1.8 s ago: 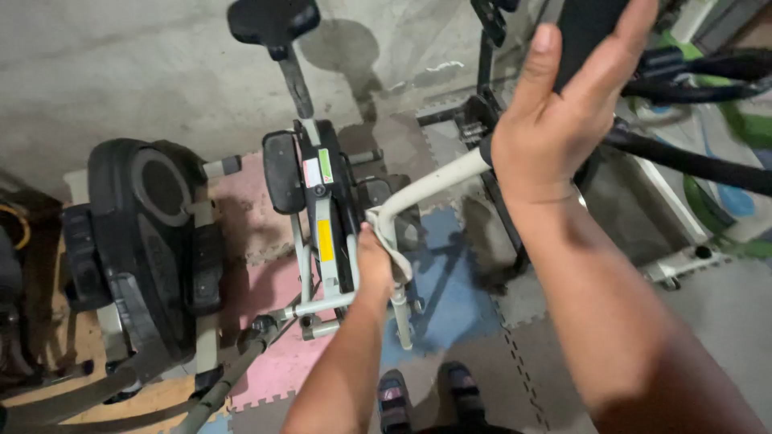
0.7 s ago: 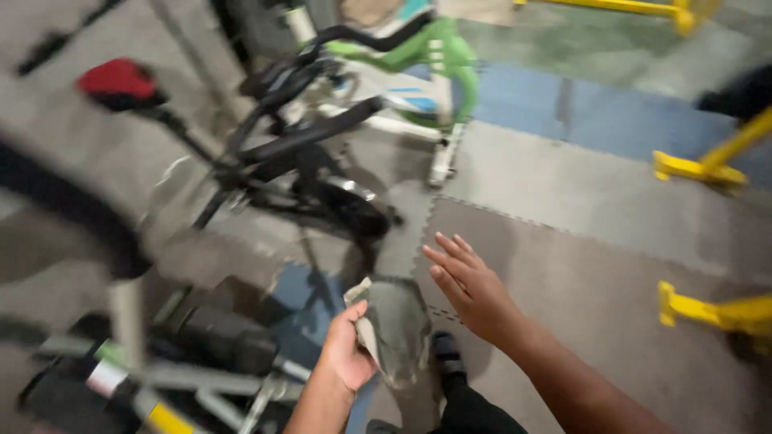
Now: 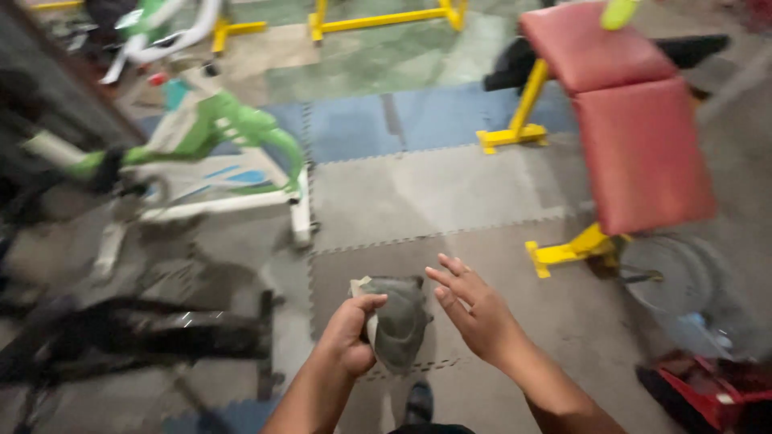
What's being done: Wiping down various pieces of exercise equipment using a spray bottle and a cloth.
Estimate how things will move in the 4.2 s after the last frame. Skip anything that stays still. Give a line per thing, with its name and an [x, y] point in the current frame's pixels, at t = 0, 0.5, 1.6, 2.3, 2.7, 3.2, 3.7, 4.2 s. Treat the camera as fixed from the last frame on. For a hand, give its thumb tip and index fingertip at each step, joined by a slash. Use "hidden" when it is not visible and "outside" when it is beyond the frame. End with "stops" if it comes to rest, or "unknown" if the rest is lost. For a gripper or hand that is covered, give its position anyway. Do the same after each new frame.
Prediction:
grey cleaning cloth: [394, 319] [547, 326] [644, 215] [695, 168] [703, 121] [717, 69] [718, 61] [713, 59]
left hand: [378, 300]/[391, 301] [538, 300]/[533, 312] [639, 196]/[648, 207] [687, 152]/[696, 160] [699, 104]/[704, 116] [711, 55]/[718, 65] [721, 42]/[718, 61] [717, 37]/[711, 59]
right hand: [439, 294]/[430, 275] [639, 342]/[621, 316] [711, 224]/[701, 207] [752, 159]/[741, 147] [751, 109]/[746, 98] [749, 72]/[758, 61] [749, 74]/[763, 65] [742, 80]/[765, 76]

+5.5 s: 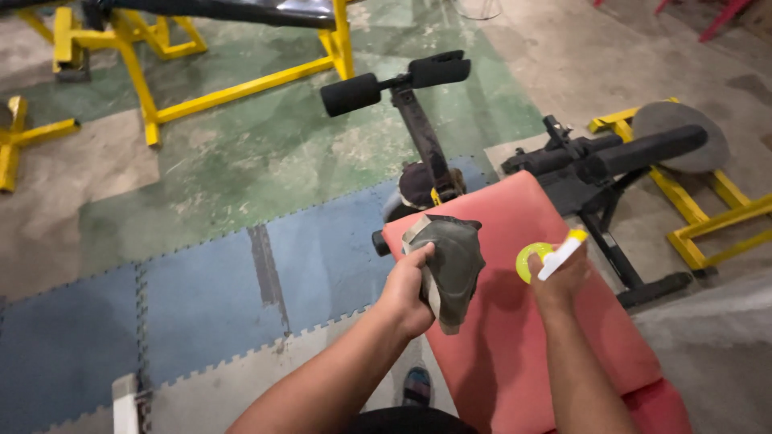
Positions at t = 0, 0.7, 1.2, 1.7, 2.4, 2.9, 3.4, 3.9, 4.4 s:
grey cleaning cloth: [448, 268] [332, 279] [218, 250] [96, 278] [65, 281] [85, 282] [131, 325] outside outside
yellow-green spray bottle with white trigger head: [543, 262] [390, 291] [255, 243] [145, 242] [91, 197] [91, 209] [122, 244] [114, 363] outside
left hand: [427, 245]/[443, 254] [323, 278]/[337, 277] [205, 254]/[216, 245] [74, 292]/[92, 282] [61, 289]/[61, 292] [87, 288]/[81, 293] [143, 326]/[134, 334] outside outside
right hand: [530, 251]/[557, 243] [390, 283]/[376, 253] [272, 252]/[235, 234] [165, 247]/[121, 249] [100, 215]/[68, 224] [107, 227]/[71, 241] [136, 259]/[101, 284] [106, 388]/outside outside

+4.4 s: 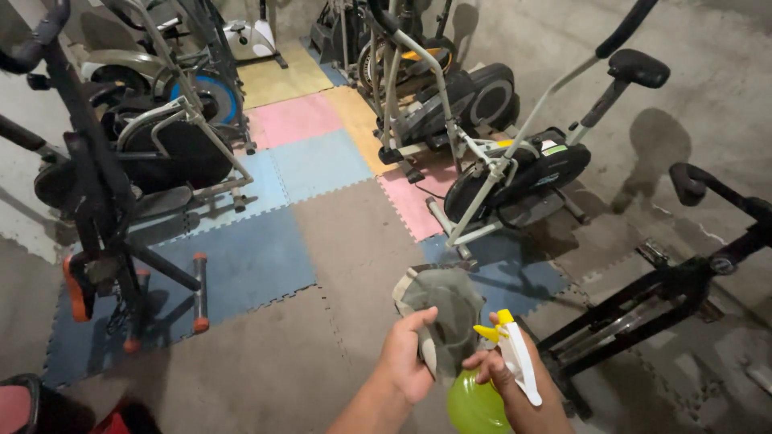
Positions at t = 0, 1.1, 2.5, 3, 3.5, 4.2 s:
grey cleaning cloth: [442, 316] [468, 163] [410, 72] [407, 63] [390, 55] [408, 66]
yellow-green spray bottle with white trigger head: [487, 386] [500, 195] [449, 88] [452, 75] [448, 80] [457, 119]
left hand: [430, 314]/[450, 311] [461, 159]/[475, 167] [404, 69]/[418, 67] [400, 61]/[407, 56] [384, 49]/[389, 53] [402, 62]/[410, 63]
right hand: [495, 355]/[493, 319] [495, 185]/[486, 168] [443, 78]/[434, 70] [443, 67]/[433, 58] [435, 73]/[429, 65] [448, 109]/[442, 104]

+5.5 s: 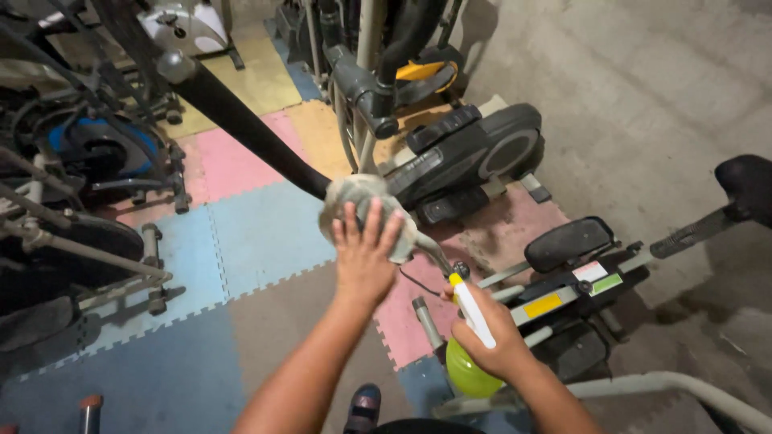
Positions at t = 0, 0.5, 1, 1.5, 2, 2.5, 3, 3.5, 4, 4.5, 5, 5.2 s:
grey cleaning cloth: [365, 212] [409, 235] [399, 213] [421, 229] [441, 243] [434, 241] [408, 228] [406, 243] [373, 221] [395, 235] [380, 225] [372, 223]
yellow-green spray bottle with white trigger head: [474, 350] [482, 339] [436, 298] [415, 283] [409, 277] [396, 277] [379, 290] [363, 292] [339, 303] [332, 302] [338, 323] [335, 328]
left hand: [405, 247]/[393, 211] [436, 271]/[437, 233] [423, 265]/[419, 210] [429, 294]/[385, 226] [419, 270]/[381, 219] [403, 273]/[379, 228] [383, 285]/[359, 240] [370, 273]/[347, 223] [345, 293]/[347, 240] [341, 294]/[345, 244] [352, 313]/[359, 262] [347, 319]/[358, 269]
right hand: [460, 328]/[450, 290] [476, 317]/[462, 280] [427, 267]/[422, 234] [403, 248]/[407, 218] [396, 244]/[406, 209] [385, 263]/[388, 209] [372, 280]/[377, 218] [417, 251]/[416, 221] [375, 240]/[379, 207] [404, 257]/[397, 233] [399, 252]/[391, 211] [386, 246]/[375, 203]

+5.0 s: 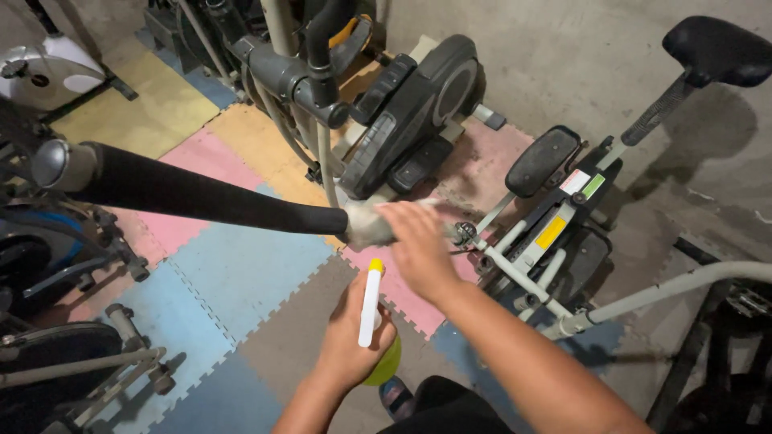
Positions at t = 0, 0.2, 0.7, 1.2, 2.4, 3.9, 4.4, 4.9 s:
grey cleaning cloth: [374, 224] [364, 225] [367, 235] [401, 226] [420, 235] [419, 229] [411, 231] [423, 228]
yellow-green spray bottle with white trigger head: [379, 340] [377, 345] [396, 340] [412, 305] [417, 285] [430, 267] [418, 275] [419, 267]
left hand: [387, 323]/[371, 271] [384, 330]/[373, 278] [408, 325]/[403, 274] [415, 299]/[408, 248] [422, 283]/[412, 241] [434, 261]/[419, 218] [425, 272]/[401, 231] [428, 259]/[407, 215]
right hand: [404, 243]/[380, 205] [388, 242]/[361, 205] [388, 249]/[373, 216] [411, 248]/[412, 219] [437, 249]/[432, 230] [426, 220]/[421, 233] [419, 218]/[409, 225] [418, 216]/[412, 220]

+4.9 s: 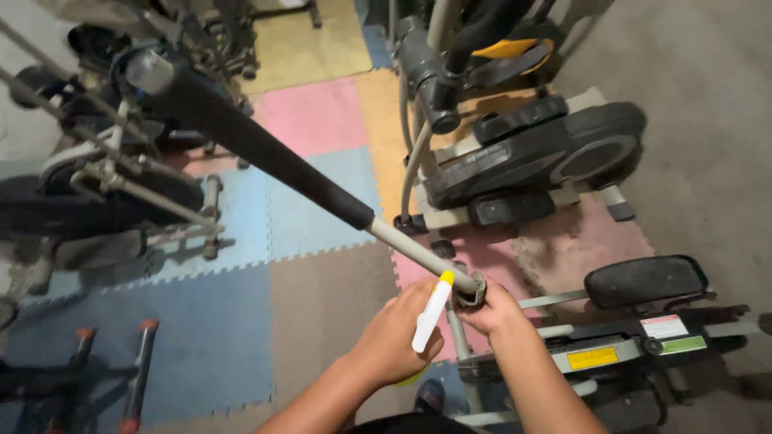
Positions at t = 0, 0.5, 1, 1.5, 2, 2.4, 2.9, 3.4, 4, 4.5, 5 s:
grey cleaning cloth: [470, 291] [563, 282] [427, 278] [439, 274] [381, 242] [291, 194] [454, 276] [385, 240] [242, 168] [117, 98] [356, 224]
yellow-green spray bottle with white trigger head: [420, 338] [350, 345] [311, 357] [310, 355] [302, 344] [280, 341] [283, 337] [287, 335] [232, 343] [234, 330] [273, 330]
left hand: [434, 336]/[443, 282] [372, 327]/[384, 271] [328, 339]/[343, 280] [328, 339]/[346, 275] [316, 318]/[334, 260] [289, 315]/[302, 261] [292, 311]/[306, 248] [296, 308]/[311, 252] [243, 313]/[237, 254] [244, 307]/[236, 248] [281, 307]/[291, 244]
right hand: [473, 276]/[466, 276] [572, 310]/[576, 296] [436, 280]/[445, 250] [448, 278]/[454, 254] [391, 249]/[395, 227] [293, 214]/[315, 161] [453, 298]/[473, 268] [389, 249]/[395, 229] [232, 179]/[250, 116] [122, 141]/[142, 61] [342, 250]/[372, 207]

